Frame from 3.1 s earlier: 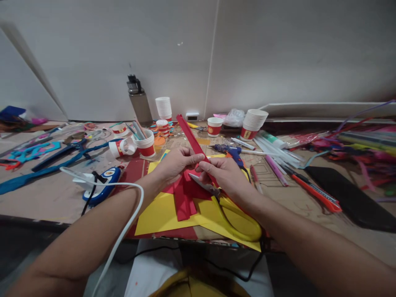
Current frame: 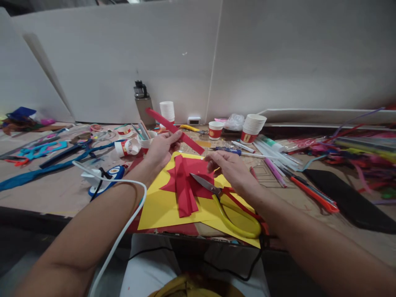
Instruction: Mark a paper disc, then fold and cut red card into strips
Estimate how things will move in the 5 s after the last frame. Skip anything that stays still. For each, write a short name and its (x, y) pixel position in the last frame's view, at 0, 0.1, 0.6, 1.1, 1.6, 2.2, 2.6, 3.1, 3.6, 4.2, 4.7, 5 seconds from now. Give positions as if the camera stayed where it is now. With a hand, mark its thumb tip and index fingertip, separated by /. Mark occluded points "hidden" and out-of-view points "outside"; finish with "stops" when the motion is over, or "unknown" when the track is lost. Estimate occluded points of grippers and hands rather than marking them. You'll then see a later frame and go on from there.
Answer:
folded red card strip: (176, 132) (183, 134) (185, 145) (190, 138) (184, 133) (177, 129) (175, 125) (181, 129) (188, 136) (187, 138) (189, 141) (186, 141)
scissors with yellow and red handles: (225, 199) (225, 199) (225, 199) (225, 199) (225, 199) (224, 196) (250, 185) (218, 148) (222, 156) (221, 159) (219, 160) (216, 161)
left hand: (182, 130)/(178, 136) (191, 136)/(186, 142) (173, 124)/(171, 128) (181, 127)/(184, 135) (199, 145)/(194, 149) (192, 139)/(189, 141) (189, 138)/(185, 141) (202, 150)/(200, 151) (183, 131)/(194, 130) (182, 131)/(188, 132) (185, 131)/(190, 133) (179, 124)/(184, 126)
right hand: (208, 153)/(205, 162) (210, 148)/(206, 159) (199, 163)/(204, 177) (203, 159)/(206, 173) (209, 152)/(208, 165) (237, 207)/(224, 192) (246, 193)/(233, 171) (205, 155)/(213, 140) (204, 165)/(213, 151) (202, 169)/(212, 153) (202, 169)/(211, 153) (202, 170)/(209, 155)

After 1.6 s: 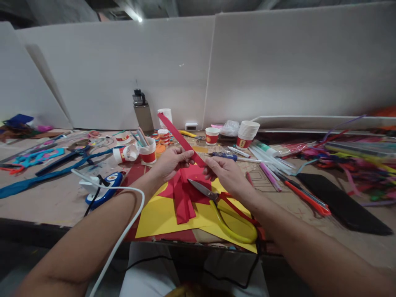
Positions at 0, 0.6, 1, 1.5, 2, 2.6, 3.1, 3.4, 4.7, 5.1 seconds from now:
folded red card strip: (182, 140) (175, 137) (173, 133) (178, 138) (185, 144) (184, 146) (186, 148) (183, 148) (192, 144) (190, 138)
scissors with yellow and red handles: (222, 203) (221, 202) (244, 190) (213, 156) (216, 163) (216, 166) (214, 168) (211, 168) hidden (220, 163)
left hand: (196, 152)/(192, 156) (189, 146)/(187, 148) (186, 146)/(182, 148) (199, 157)/(197, 158) (180, 139)/(191, 138) (180, 139)/(185, 139) (183, 139)/(187, 140) (177, 132)/(182, 134) (200, 156)/(201, 158) (198, 157)/(201, 154)
right hand: (205, 158)/(205, 171) (234, 213)/(221, 197) (241, 198)/(229, 177) (202, 162)/(210, 147) (201, 172)/(209, 158) (199, 175)/(208, 160) (199, 176)/(208, 160) (199, 176)/(205, 162) unknown

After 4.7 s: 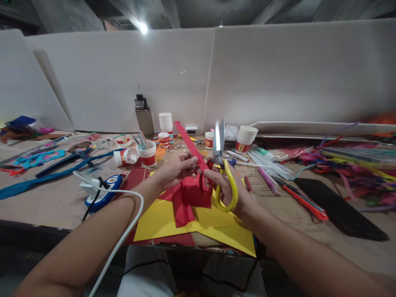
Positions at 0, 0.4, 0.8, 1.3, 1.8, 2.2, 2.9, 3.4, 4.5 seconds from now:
folded red card strip: (192, 148) (190, 142) (189, 142) (190, 145) (192, 147) (187, 153) (182, 155) (185, 153) (163, 129)
scissors with yellow and red handles: hidden (218, 166) (217, 167) (217, 165) (221, 164) (214, 167) (210, 170) (213, 169) (217, 175)
left hand: (199, 159)/(200, 161) (197, 160)/(200, 157) (198, 160)/(200, 159) (200, 158)/(198, 159) (202, 165)/(200, 159) (189, 144)/(184, 142) (172, 131)/(167, 130) (177, 137)/(173, 135) (173, 136)/(169, 133)

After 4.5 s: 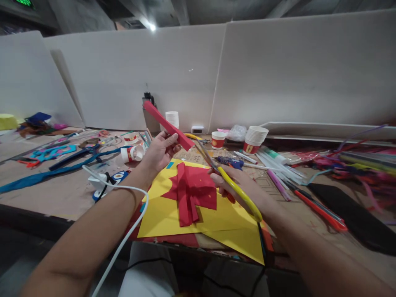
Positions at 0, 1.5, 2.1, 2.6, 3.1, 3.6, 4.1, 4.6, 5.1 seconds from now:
folded red card strip: (170, 127) (175, 132) (175, 131) (176, 133) (177, 134) (176, 133) (179, 135) (181, 138) (181, 138)
scissors with yellow and red handles: (224, 176) (219, 178) (219, 178) (219, 179) (219, 180) stops
left hand: (180, 134)/(176, 131) (187, 141)/(183, 137) (186, 141)/(183, 137) (186, 141)/(184, 138) stops
right hand: (211, 176)/(213, 180) (207, 178)/(211, 187) (207, 178)/(211, 187) (205, 180)/(210, 187) (204, 180)/(210, 189) (204, 180)/(214, 190) (204, 182)/(212, 190) (204, 180)/(211, 190) (203, 183)/(213, 192)

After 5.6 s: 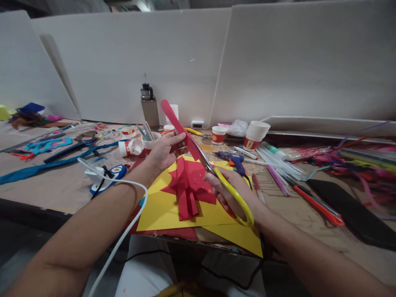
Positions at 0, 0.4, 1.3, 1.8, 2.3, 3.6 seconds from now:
folded red card strip: (182, 132) (184, 134) (185, 135) (185, 134) (185, 137) (187, 141)

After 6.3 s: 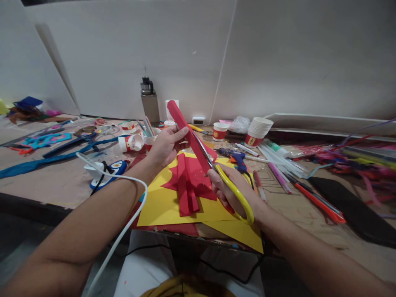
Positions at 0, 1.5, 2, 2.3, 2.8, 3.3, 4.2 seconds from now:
left hand: (189, 127)/(188, 131) (189, 127)/(188, 131) (189, 127)/(188, 131) (189, 128)/(189, 132) (188, 125)/(186, 130) (191, 129)/(188, 131) (185, 125)/(180, 128)

